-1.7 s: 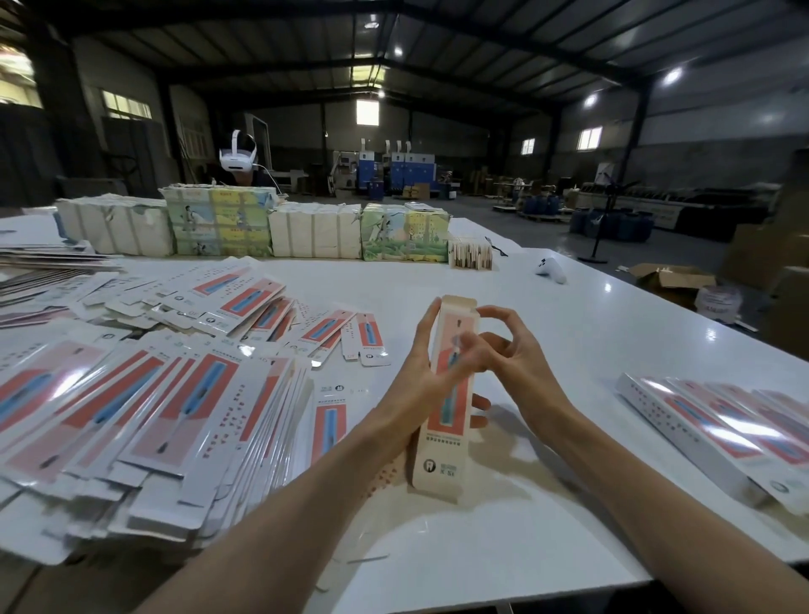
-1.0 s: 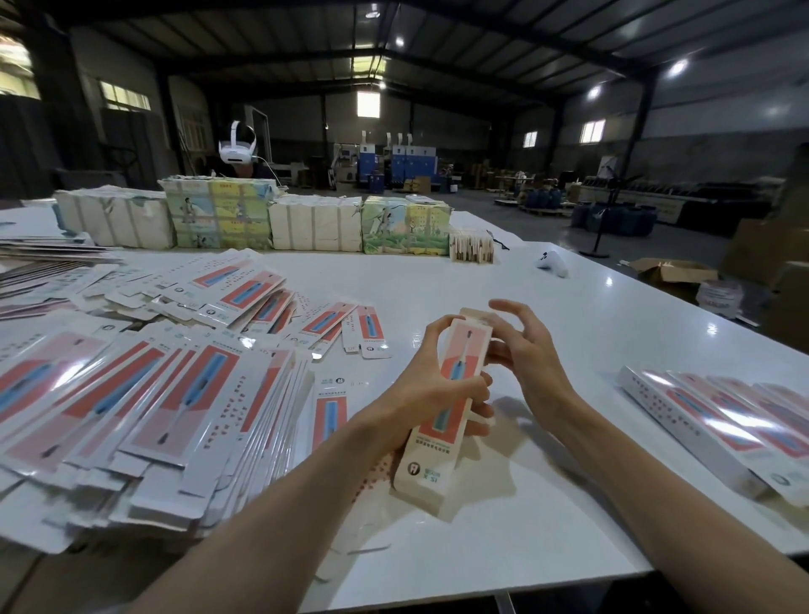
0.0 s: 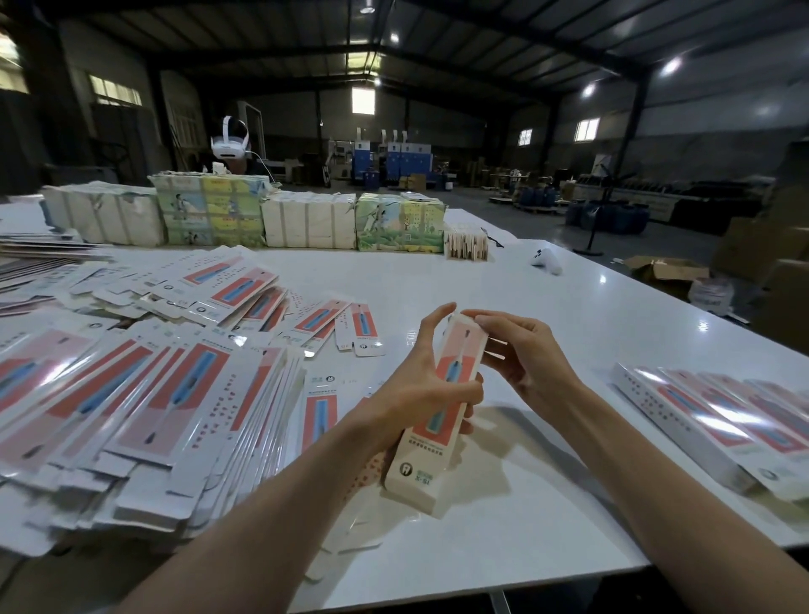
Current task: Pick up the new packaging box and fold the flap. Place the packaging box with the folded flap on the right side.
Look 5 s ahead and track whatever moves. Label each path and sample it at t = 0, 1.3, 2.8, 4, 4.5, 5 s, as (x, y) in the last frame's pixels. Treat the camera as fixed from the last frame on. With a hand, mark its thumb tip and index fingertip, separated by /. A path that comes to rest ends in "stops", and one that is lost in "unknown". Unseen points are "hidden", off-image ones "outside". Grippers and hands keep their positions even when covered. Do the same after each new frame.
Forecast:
white and pink toothbrush box: (440, 408) (436, 381) (685, 427) (678, 414) stops
white and pink toothbrush box: (321, 420) (321, 420) (321, 420) (350, 438) (432, 369) (467, 315)
left hand: (486, 392)/(458, 302) (443, 339)/(431, 338) (462, 388)/(481, 397) (363, 482)/(322, 448) (421, 374)/(419, 325) (376, 301)/(413, 321)
right hand: (481, 319)/(462, 318) (460, 331)/(458, 312) (630, 383)/(635, 366) (468, 354)/(455, 356) (491, 304)/(457, 325) (499, 316)/(494, 316)

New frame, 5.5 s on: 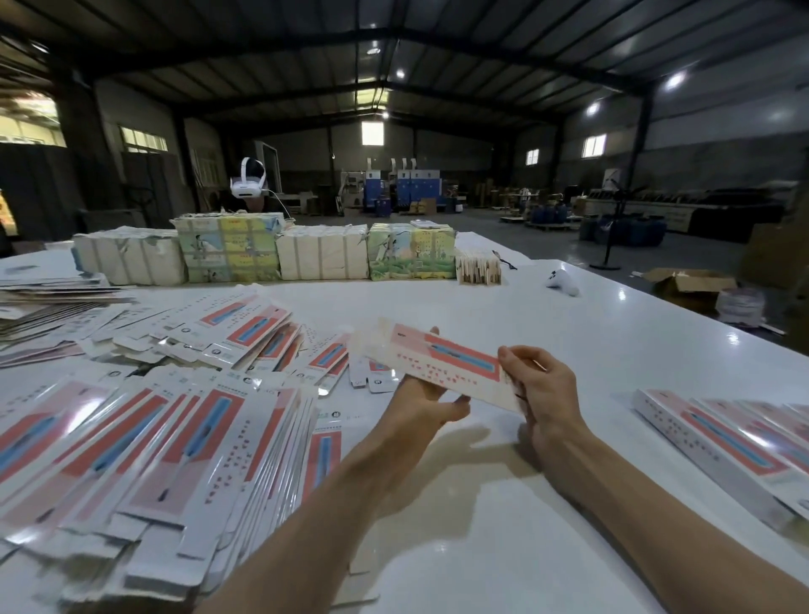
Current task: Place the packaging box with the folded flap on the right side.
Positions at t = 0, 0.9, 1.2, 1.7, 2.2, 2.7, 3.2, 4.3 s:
white and pink toothbrush box: (445, 363) (457, 433) (454, 430) (445, 414) (454, 421) (447, 436) (455, 444) (451, 446)
left hand: (474, 401)/(461, 344) (436, 356)/(487, 408) (452, 354)/(486, 411) (425, 351)/(472, 388) (460, 351)/(430, 327) (486, 409)/(443, 345) (504, 425)/(465, 357) (496, 415)/(453, 349)
right hand: (500, 352)/(503, 356) (462, 365)/(456, 356) (470, 354)/(464, 363) (470, 358)/(470, 339) (470, 353)/(471, 329) (466, 359)/(459, 356) (487, 358)/(471, 355) (478, 355)/(462, 353)

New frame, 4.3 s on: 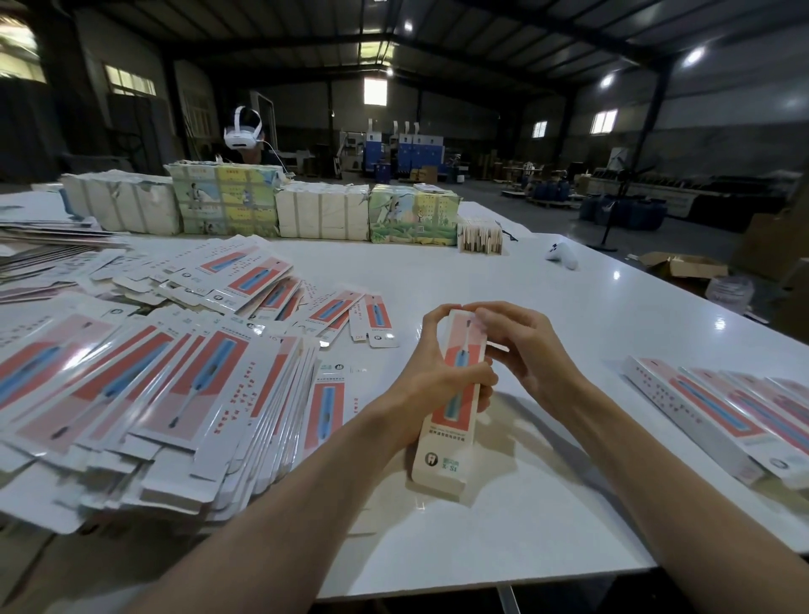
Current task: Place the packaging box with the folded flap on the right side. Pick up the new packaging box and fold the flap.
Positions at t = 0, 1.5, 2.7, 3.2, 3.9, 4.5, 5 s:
white and pink toothbrush box: (453, 395) (580, 364) (692, 406) stops
white and pink toothbrush box: (215, 382) (215, 382) (215, 382) (215, 387) (410, 299) (479, 332) (429, 323)
left hand: (494, 371)/(457, 307) (484, 388)/(498, 389) (431, 346)/(420, 341) (250, 430)/(197, 391) (420, 294)/(408, 293) (392, 301)/(442, 337) (419, 303)/(432, 297)
right hand: (481, 313)/(466, 311) (535, 365)/(547, 326) (496, 354)/(493, 361) (492, 361)/(486, 371) (499, 331)/(488, 352) (523, 323)/(523, 324) (473, 346)/(451, 348)

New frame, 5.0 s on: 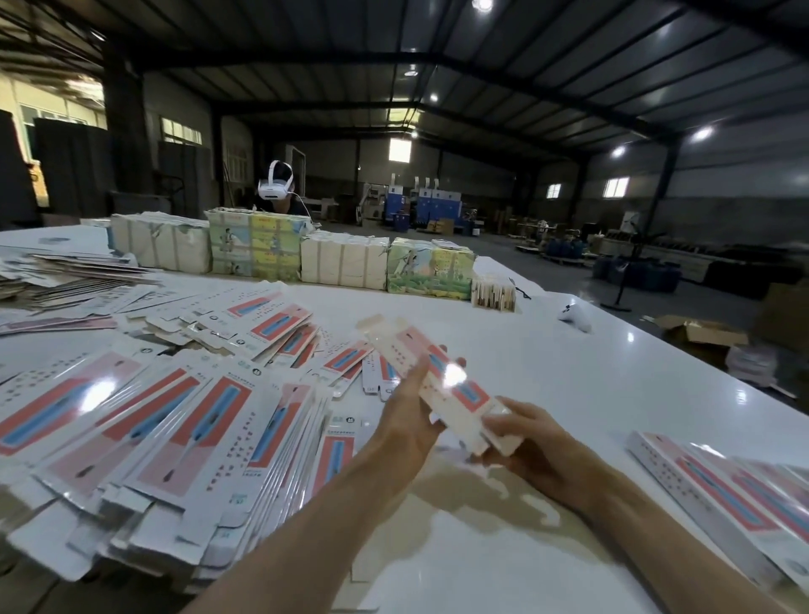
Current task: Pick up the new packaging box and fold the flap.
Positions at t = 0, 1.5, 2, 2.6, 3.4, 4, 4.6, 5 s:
white and pink toothbrush box: (442, 382) (459, 426) (473, 446) (462, 460) (465, 473) (472, 475) (464, 466) (456, 463)
left hand: (434, 362)/(446, 356) (461, 374)/(487, 418) (460, 384)/(453, 355) (505, 440)/(468, 376) (513, 455)/(483, 387) (522, 461)/(489, 370) (506, 444)/(478, 370) (497, 436)/(466, 371)
right hand: (485, 410)/(463, 409) (498, 380)/(497, 357) (498, 383)/(499, 369) (490, 391)/(477, 383) (516, 373)/(486, 382) (512, 386)/(492, 385) (504, 382)/(495, 366) (490, 397)/(485, 383)

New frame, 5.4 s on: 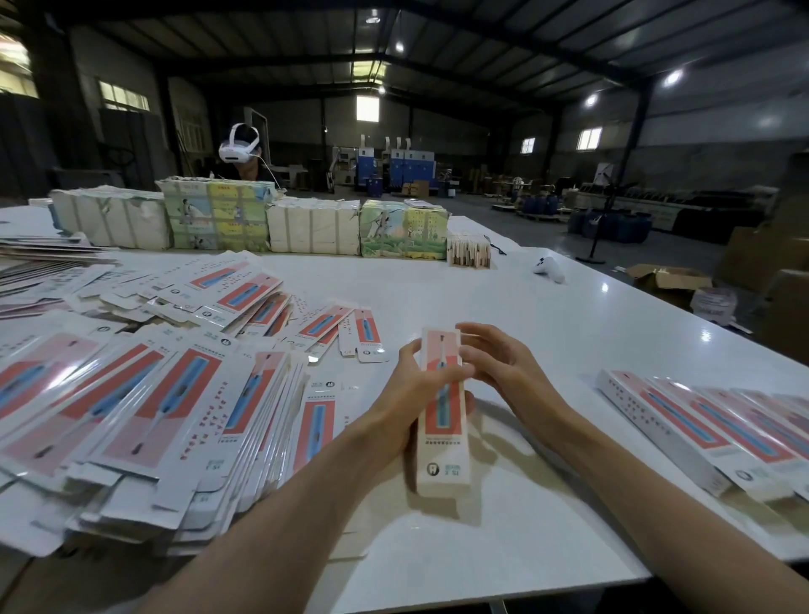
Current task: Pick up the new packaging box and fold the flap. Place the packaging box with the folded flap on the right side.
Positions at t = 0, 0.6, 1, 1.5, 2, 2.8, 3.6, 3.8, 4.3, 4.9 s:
white and pink toothbrush box: (442, 409) (457, 382) (608, 410) (672, 427) stops
white and pink toothbrush box: (183, 401) (183, 401) (183, 401) (183, 401) (183, 401) (175, 374) (421, 345) (457, 367) (463, 326) (422, 383)
left hand: (474, 367)/(438, 341) (451, 332)/(448, 337) (470, 403)/(485, 404) (471, 404)/(485, 405) (432, 378)/(437, 372) (201, 416)/(129, 337) (418, 319)/(405, 314) (448, 344)/(431, 332) (417, 310)/(420, 321) (390, 319)/(437, 349)
right hand: (462, 345)/(455, 330) (437, 375)/(444, 342) (568, 399)/(579, 371) (624, 403)/(632, 380) (480, 376)/(476, 372) (479, 383)/(471, 388) (520, 322)/(489, 343) (506, 340)/(493, 343) (510, 338)/(510, 340) (442, 315)/(437, 297)

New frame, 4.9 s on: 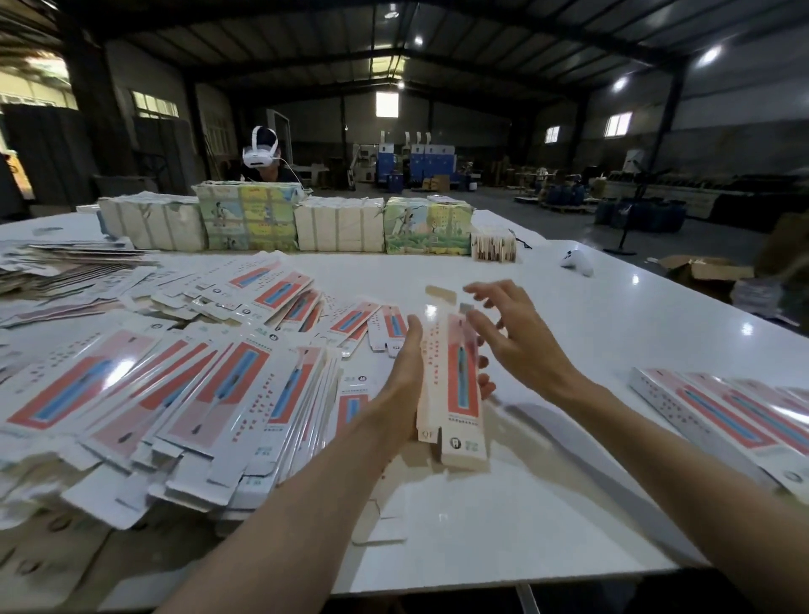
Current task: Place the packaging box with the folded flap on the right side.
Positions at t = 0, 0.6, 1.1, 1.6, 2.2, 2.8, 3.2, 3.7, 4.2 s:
white and pink toothbrush box: (453, 377) (463, 390) (446, 372) (463, 383) (457, 394) (465, 407) (463, 405) (465, 405) (454, 399)
left hand: (420, 316)/(466, 345) (451, 324)/(484, 361) (445, 319)/(473, 351) (440, 319)/(439, 296) (494, 373)/(452, 313) (511, 385)/(474, 330) (504, 386)/(470, 326) (504, 387)/(472, 316) (490, 378)/(454, 315)
right hand: (471, 311)/(466, 294) (480, 319)/(475, 335) (475, 314)/(482, 301) (478, 317)/(482, 307) (473, 328)/(466, 330) (489, 326)/(475, 327) (490, 322)/(472, 324) (491, 323)/(472, 326) (476, 328)/(465, 322)

